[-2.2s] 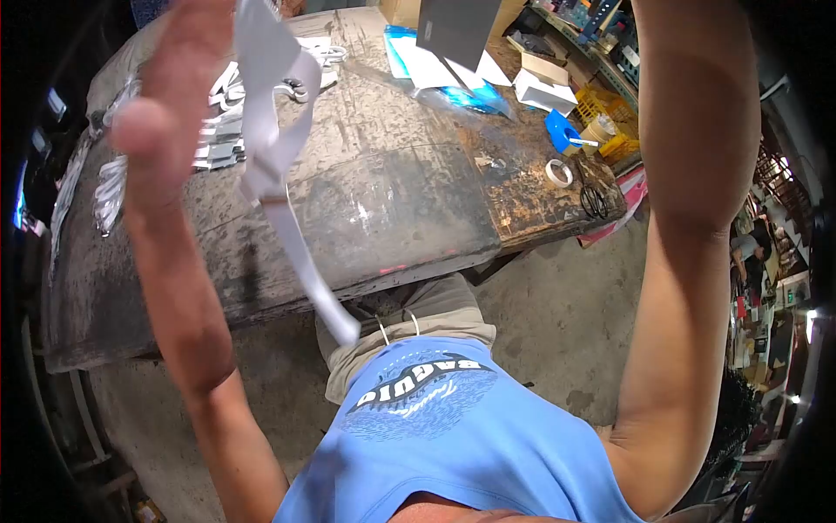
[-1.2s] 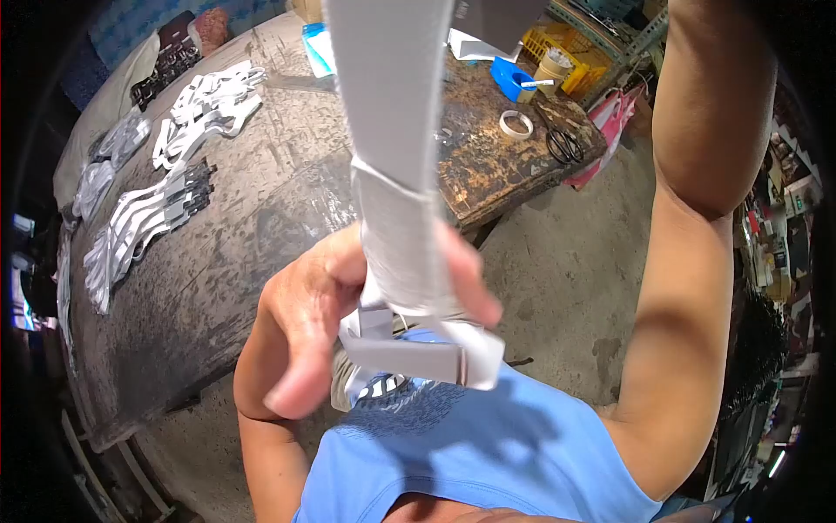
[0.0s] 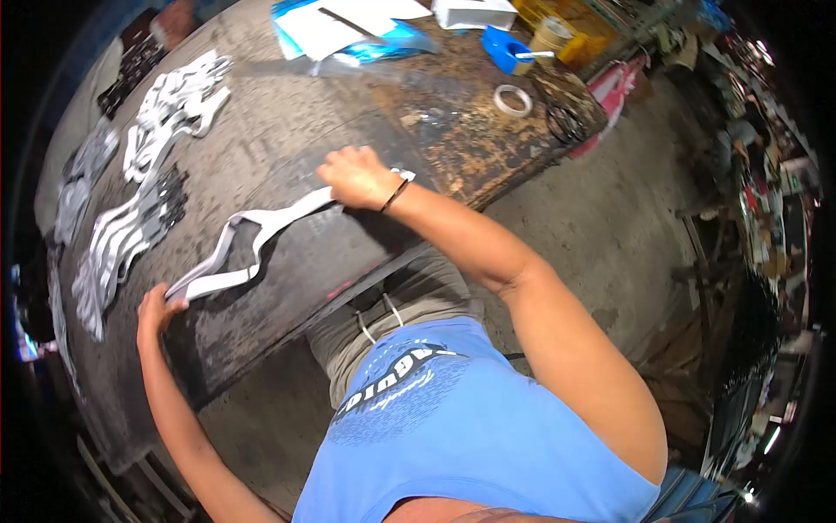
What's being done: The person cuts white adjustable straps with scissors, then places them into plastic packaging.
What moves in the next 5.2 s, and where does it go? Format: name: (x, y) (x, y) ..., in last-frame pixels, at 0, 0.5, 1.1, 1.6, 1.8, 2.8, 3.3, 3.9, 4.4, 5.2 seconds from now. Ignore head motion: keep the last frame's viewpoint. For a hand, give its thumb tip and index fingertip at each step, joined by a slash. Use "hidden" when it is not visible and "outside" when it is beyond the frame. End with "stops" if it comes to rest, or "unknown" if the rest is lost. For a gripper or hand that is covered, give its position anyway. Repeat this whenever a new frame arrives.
black scissors: (563, 119) (563, 119) (556, 124) (584, 192) (553, 212) (543, 202) (573, 234) (587, 227) (587, 223) (570, 219)
left hand: (184, 307)/(171, 294) (392, 221)/(384, 214) (508, 179)/(490, 168) (493, 160)/(488, 167) (493, 159)/(489, 166) (497, 183)/(492, 186) (449, 282)/(452, 275) (478, 281)/(473, 275) (491, 155)/(473, 138) (497, 153)/(493, 158)
right hand: (335, 190)/(335, 178) (551, 160)/(552, 158) (557, 128)/(568, 114) (583, 195)/(566, 178) (568, 217)/(536, 209) (553, 215)/(530, 204) (602, 254)/(552, 237) (609, 250)/(569, 231) (604, 240)/(569, 223) (586, 232)/(553, 220)

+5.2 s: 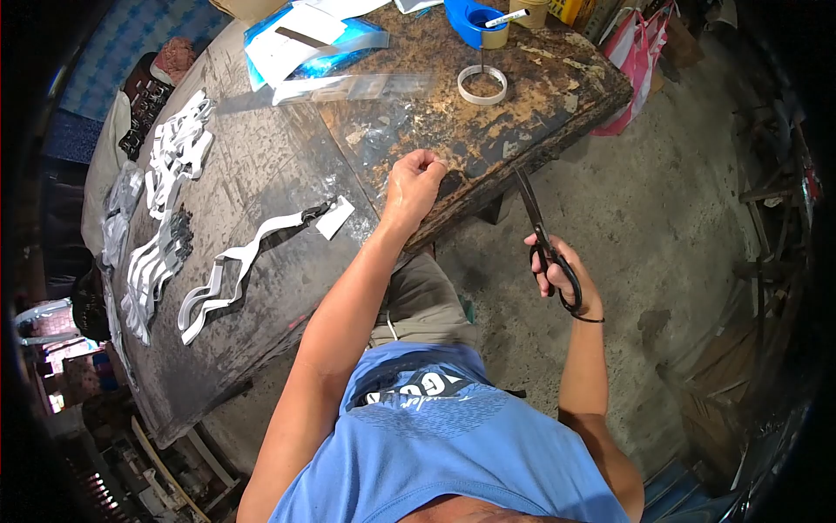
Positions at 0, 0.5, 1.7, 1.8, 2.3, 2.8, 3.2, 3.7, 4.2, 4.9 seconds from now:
black scissors: (545, 246) (525, 238) (499, 245) (501, 247) (529, 279) (548, 270) (551, 278) (556, 278) (534, 270) (504, 271)
left hand: (442, 164)/(441, 170) (444, 177)/(445, 180) (431, 230)/(433, 233) (432, 236)/(433, 239) (416, 288)/(421, 280) (422, 291)/(433, 280) (444, 323)/(450, 317) (452, 308)/(461, 297) (438, 207)/(427, 210) (433, 244)/(431, 253)
right hand: (555, 269)/(529, 242) (526, 252)/(514, 235) (496, 270)/(490, 246) (497, 274)/(491, 248) (544, 301)/(520, 279) (568, 300)/(538, 270) (569, 307)/(539, 276) (571, 306)/(544, 275) (544, 297)/(522, 269) (506, 289)/(490, 271)

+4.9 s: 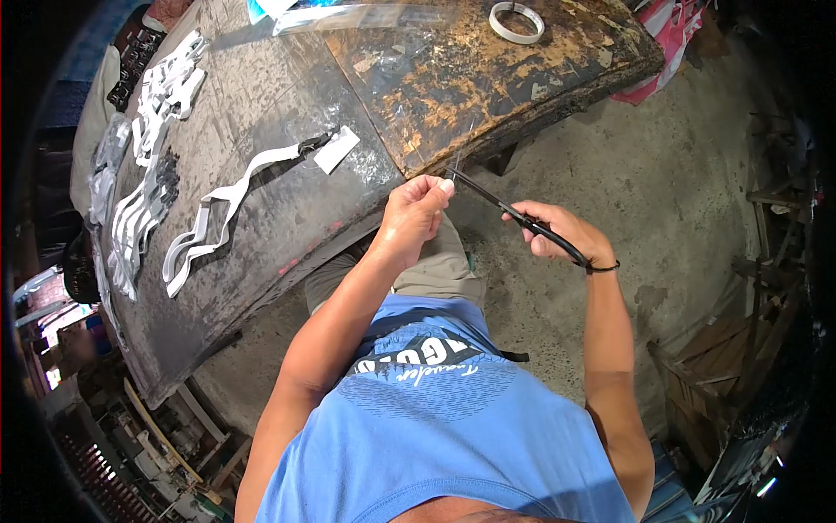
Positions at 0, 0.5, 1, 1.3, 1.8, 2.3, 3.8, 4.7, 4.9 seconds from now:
black scissors: (525, 221) (536, 230) (547, 242) (547, 245) (545, 244) (563, 255) (543, 213) (558, 263) (567, 265)
strip of clear tape: (455, 167) (489, 158) (506, 134) (502, 155) hidden hidden (476, 159) hidden hidden
left hand: (449, 183)/(446, 193) (427, 229)/(421, 224) (429, 246)/(430, 239) (429, 259)/(431, 240) (503, 162)/(483, 162) (511, 143)/(499, 125) (473, 181)/(456, 170) (424, 235)/(426, 230) (448, 239)/(453, 236)
right hand: (527, 241)/(509, 219) (532, 252)/(524, 229) (552, 269)/(535, 242) (546, 268)/(532, 242) (547, 274)/(532, 243) (559, 281)/(549, 252) (542, 242)/(531, 212) (565, 292)/(546, 261) (575, 292)/(554, 262)

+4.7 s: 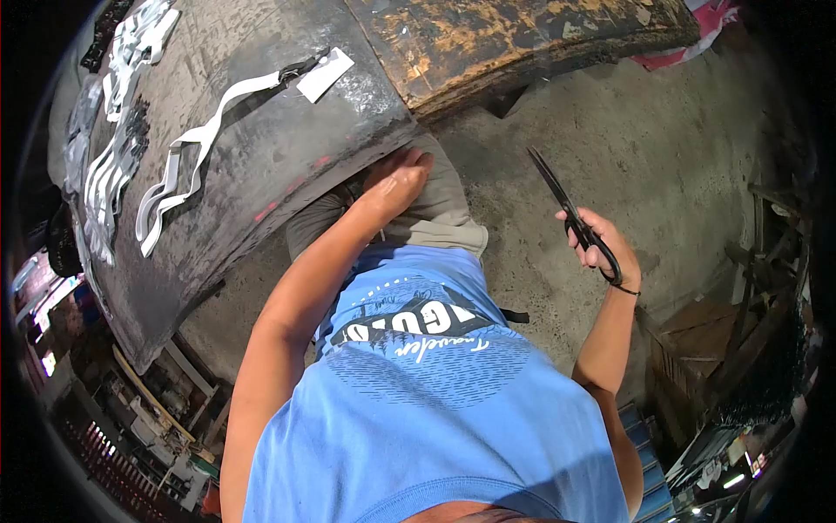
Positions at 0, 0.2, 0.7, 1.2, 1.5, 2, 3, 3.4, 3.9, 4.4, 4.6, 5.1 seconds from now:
black scissors: (575, 221) (583, 224) (594, 225) (675, 79) outside outside stops
clear plastic sleeve bag: hidden hidden hidden hidden hidden hidden outside outside outside outside (176, 8) outside
left hand: (422, 175)/(424, 170) (449, 181)/(455, 178) (451, 191)/(453, 184) (481, 202)/(477, 186) (438, 224)/(440, 203) (270, 180)/(267, 170) (275, 172)/(266, 167) (274, 173)/(267, 166) (271, 176)/(264, 168) outside (185, 14)/(183, 13) (218, 25)/(224, 17)
right hand: (584, 255)/(560, 216) (595, 257)/(568, 218) (604, 257)/(580, 217) (670, 66)/(664, 59) outside outside outside outside outside unknown

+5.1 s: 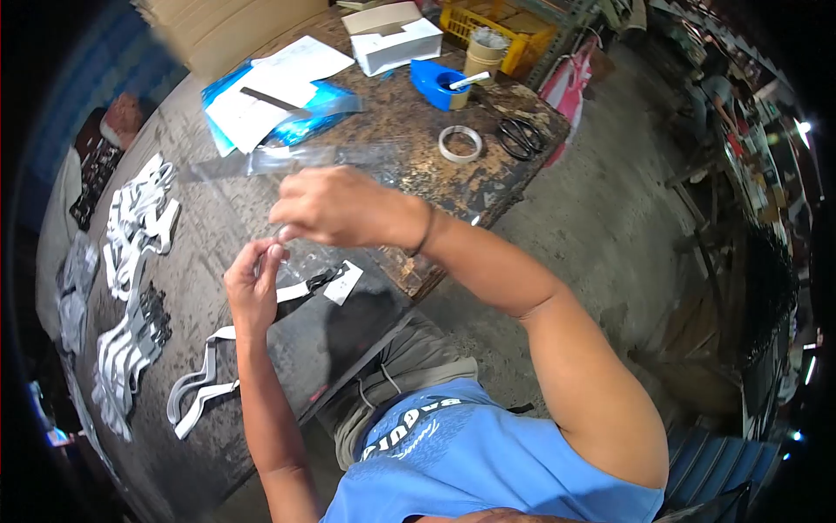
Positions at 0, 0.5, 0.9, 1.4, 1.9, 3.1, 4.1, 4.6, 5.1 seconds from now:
black scissors: (516, 135) (516, 135) (512, 135) (479, 263) (452, 274) (446, 281) (440, 268) (384, 202) (313, 119)
clear plastic sleeve bag: (261, 216) (299, 251) (304, 251) (311, 252) (306, 257) (306, 252) (309, 253) (273, 255) (247, 283)
left hand: (279, 250)/(277, 242) (360, 240)/(362, 241) (364, 236)/(369, 240) (395, 232)/(395, 241) (388, 220)/(384, 226) (400, 223)/(398, 232) (404, 227)/(400, 234) (390, 248)/(387, 248) (195, 324)/(193, 321)
right hand: (298, 218)/(291, 210) (526, 142)/(524, 127) (524, 146)/(526, 126) (486, 286)/(477, 242) (465, 288)/(437, 253) (442, 309)/(438, 269) (437, 285)/(429, 260) (387, 221)/(385, 179) (324, 130)/(332, 92)

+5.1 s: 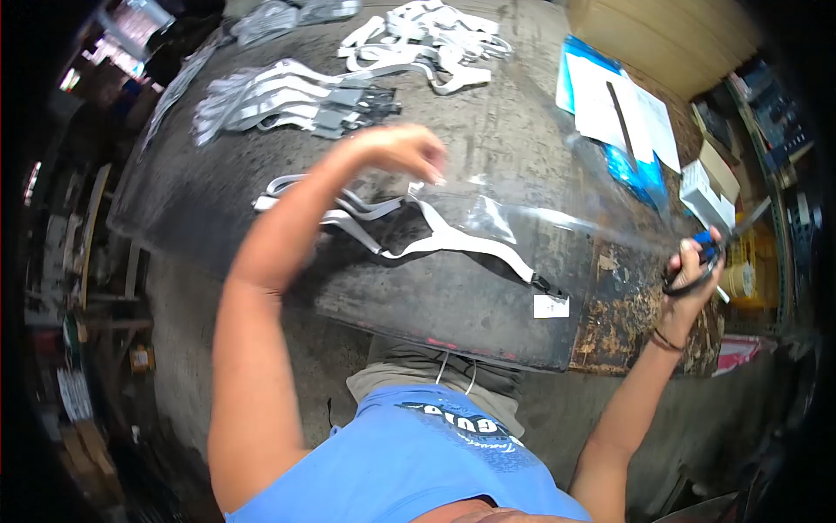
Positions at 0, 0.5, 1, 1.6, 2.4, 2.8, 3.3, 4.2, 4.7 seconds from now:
black scissors: (708, 252) (668, 278) (671, 395) (666, 399) (658, 412) (638, 402) (599, 395) (602, 389) (599, 386)
clear plastic sleeve bag: hidden (592, 181) (592, 181) (615, 217) (576, 74) (587, 229) (562, 258) (567, 250) (568, 250)
left hand: (438, 186)/(432, 177) (378, 105)/(390, 79) (651, 251)/(656, 238) (653, 244)/(651, 227) (666, 69)/(659, 30) (607, 289)/(605, 276) (610, 321)/(603, 324) (616, 331)/(608, 333) (615, 333)/(608, 335)
right hand: (683, 242)/(705, 228) (642, 277)/(668, 257) (656, 387)/(676, 379) (649, 395)/(666, 387) (645, 406)/(662, 394) (627, 410)/(637, 382) (593, 406)/(594, 376) (592, 402)/(599, 369) (588, 397)/(594, 369)

